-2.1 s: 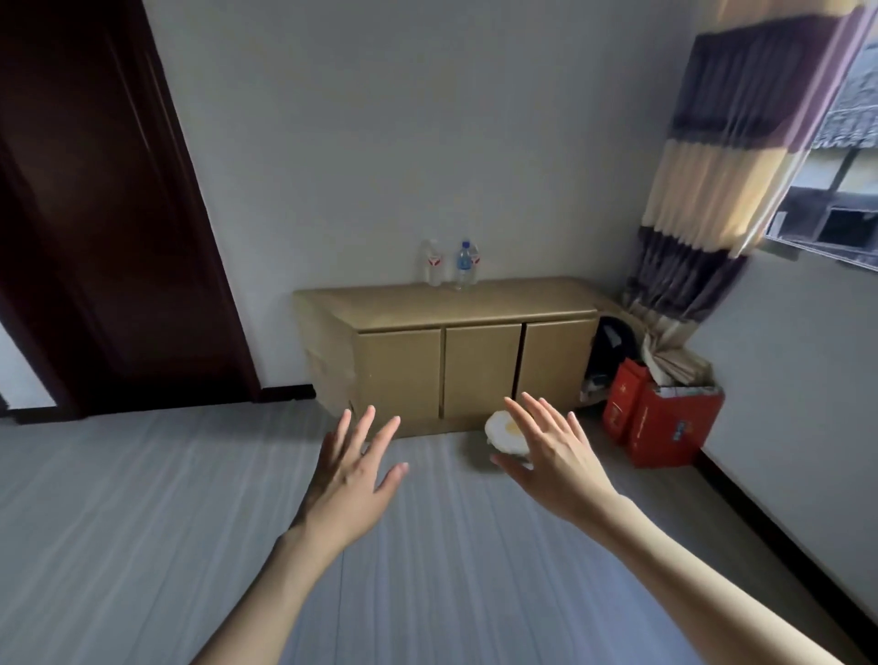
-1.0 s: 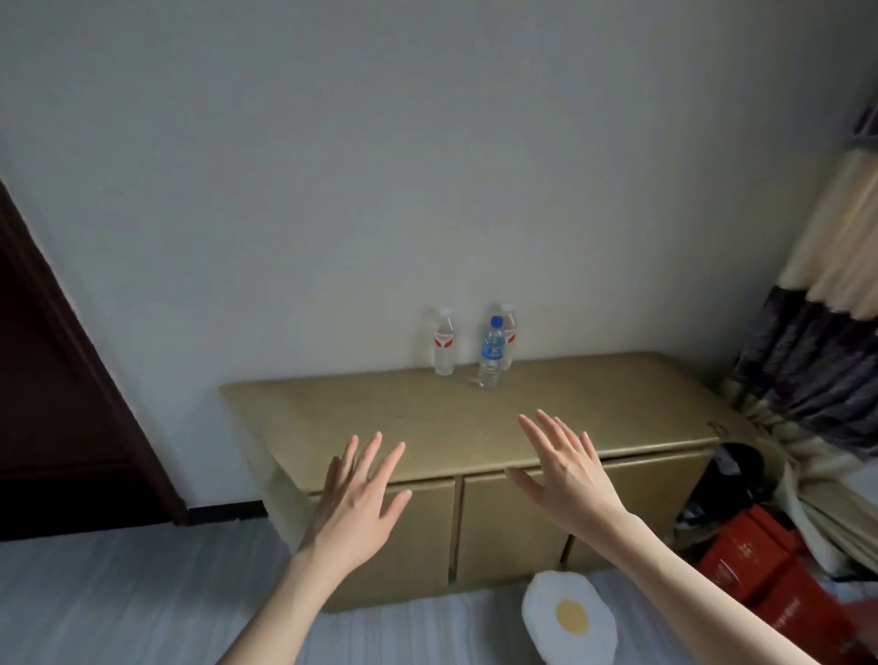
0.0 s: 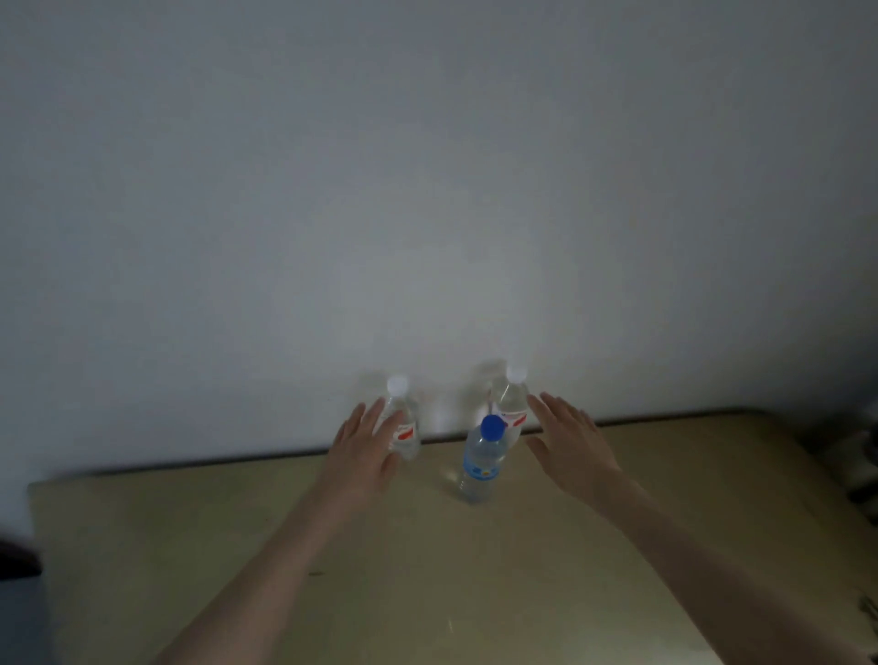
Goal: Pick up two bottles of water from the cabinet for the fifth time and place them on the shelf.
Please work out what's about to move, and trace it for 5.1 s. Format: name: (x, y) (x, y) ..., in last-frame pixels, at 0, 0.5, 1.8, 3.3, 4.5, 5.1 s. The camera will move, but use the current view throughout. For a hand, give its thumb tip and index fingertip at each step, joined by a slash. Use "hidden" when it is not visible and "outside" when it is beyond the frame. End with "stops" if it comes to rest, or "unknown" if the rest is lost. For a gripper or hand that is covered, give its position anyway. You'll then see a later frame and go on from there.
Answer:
white-capped water bottle with red label: (402, 422) (406, 426) outside hidden hidden hidden
white-capped water bottle with red label: (510, 406) (503, 413) outside hidden hidden hidden
left hand: (391, 449)/(397, 402) (402, 405)/(407, 370) outside unknown
right hand: (530, 431)/(532, 388) (514, 388)/(515, 364) outside unknown

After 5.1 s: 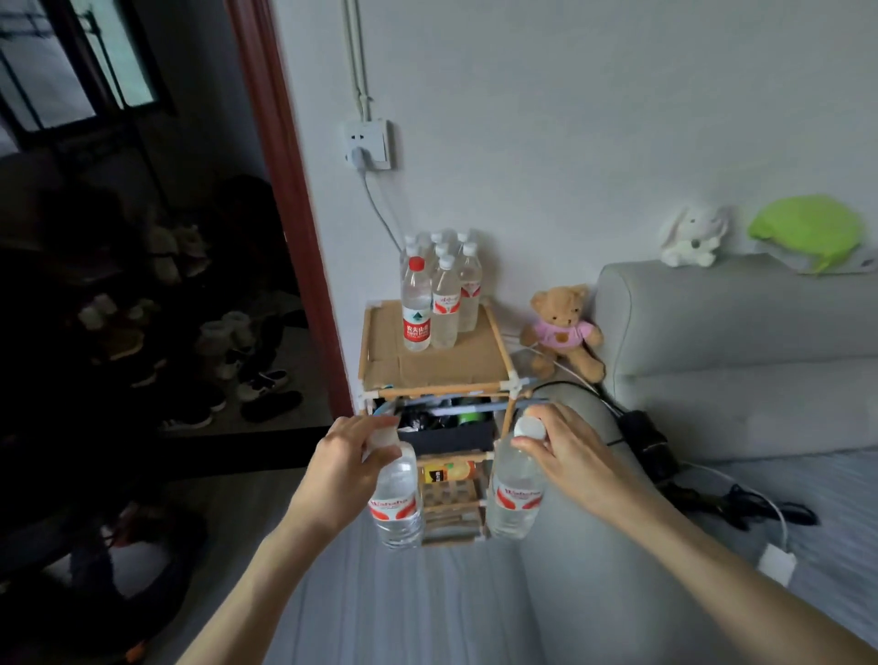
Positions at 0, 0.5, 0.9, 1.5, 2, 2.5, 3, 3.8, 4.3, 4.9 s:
white-capped water bottle with red label: (394, 496) (417, 330) (415, 293) (428, 280) (421, 284) (415, 288) (412, 288) (429, 285) (432, 282) (432, 276)
white-capped water bottle with red label: (517, 484) (497, 330) (479, 288) (479, 284) (478, 287) (475, 288) (477, 287) (475, 283) (474, 286) (475, 292)
left hand: (395, 446)/(401, 412) (415, 299)/(418, 281) (417, 285)/(420, 270) (418, 278)/(425, 264) (417, 281)/(417, 263) (421, 277)/(415, 266) (408, 282)/(408, 270) (427, 277)/(416, 262) (428, 276)/(421, 264) (429, 290)/(399, 279)
right hand: (513, 441)/(526, 418) (496, 289)/(503, 285) (480, 264)/(486, 260) (481, 266)/(468, 254) (477, 270)/(469, 255) (474, 269)/(469, 256) (475, 266)/(475, 260) (469, 273)/(469, 252) (472, 277)/(473, 256) (473, 301)/(484, 284)

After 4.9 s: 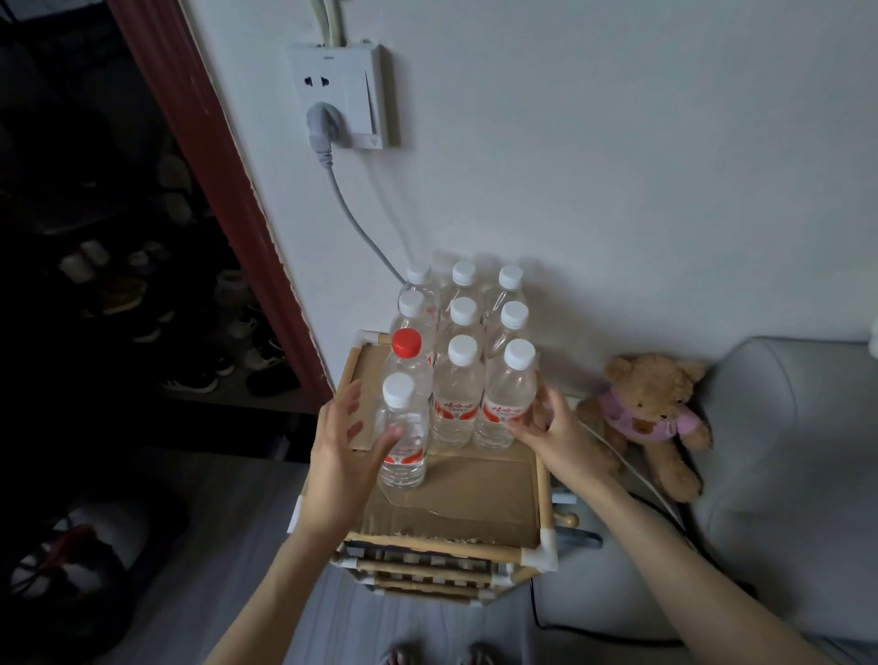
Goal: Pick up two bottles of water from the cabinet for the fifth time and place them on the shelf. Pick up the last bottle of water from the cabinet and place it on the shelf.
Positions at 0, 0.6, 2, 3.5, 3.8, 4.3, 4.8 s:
white-capped water bottle with red label: (402, 436) (399, 431) (362, 648) hidden hidden hidden hidden
left hand: (405, 432)/(363, 383) (415, 469)/(390, 443) outside unknown
right hand: (499, 423)/(528, 378) (489, 428)/(507, 407) outside unknown

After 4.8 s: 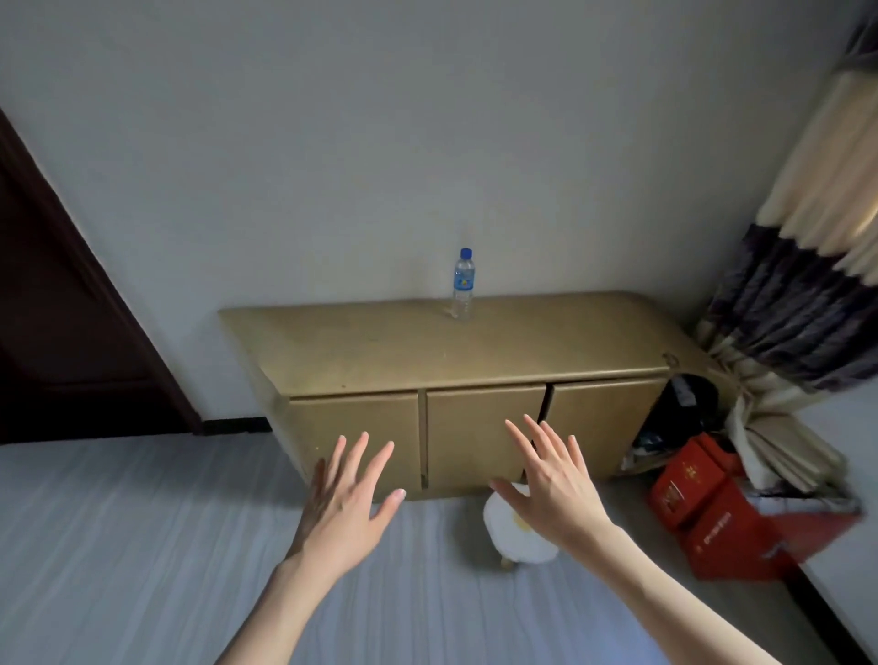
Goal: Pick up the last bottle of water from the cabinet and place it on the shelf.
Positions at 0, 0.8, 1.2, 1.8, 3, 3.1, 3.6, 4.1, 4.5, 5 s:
blue-capped water bottle with blue label: (462, 284) (462, 284) (462, 284) (468, 279) (549, 374) (562, 417) outside hidden hidden hidden
left hand: (398, 492)/(388, 434) (418, 320)/(414, 303) (418, 331)/(418, 308) (421, 348)/(414, 320) (494, 303)/(523, 302) (507, 323)/(545, 323) outside unknown
right hand: (489, 473)/(507, 414) (471, 312)/(478, 306) (461, 288)/(473, 281) (457, 275)/(473, 270) (538, 360)/(564, 359) (548, 394)/(583, 404) outside unknown

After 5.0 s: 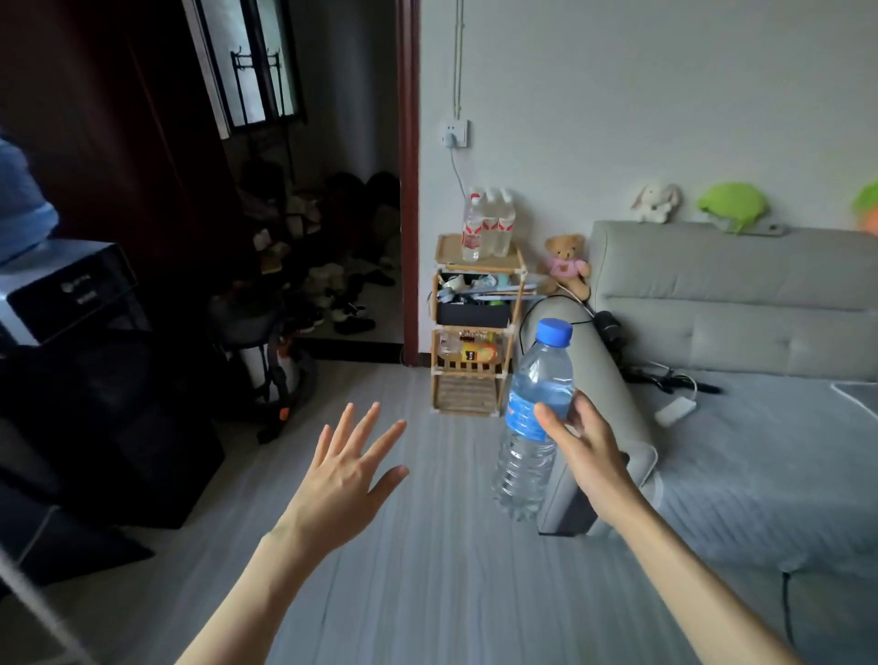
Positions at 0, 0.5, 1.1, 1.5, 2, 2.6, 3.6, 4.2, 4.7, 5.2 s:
blue-capped water bottle with blue label: (535, 418) (501, 280) (510, 227) (506, 213) (497, 223) (494, 221) (492, 227) stops
left hand: (406, 471)/(402, 409) (433, 284)/(428, 272) (464, 236)/(456, 232) (467, 236)/(463, 234) (459, 259)/(454, 268) (462, 251)/(457, 255) (462, 251)/(458, 254) (463, 252)/(458, 256) (476, 239)/(467, 241) (477, 234)/(467, 240)
right hand: (533, 412)/(530, 395) (502, 277)/(503, 270) (509, 228)/(512, 221) (503, 218)/(507, 207) (496, 229)/(501, 223) (492, 229)/(499, 221) (484, 236)/(497, 231) stops

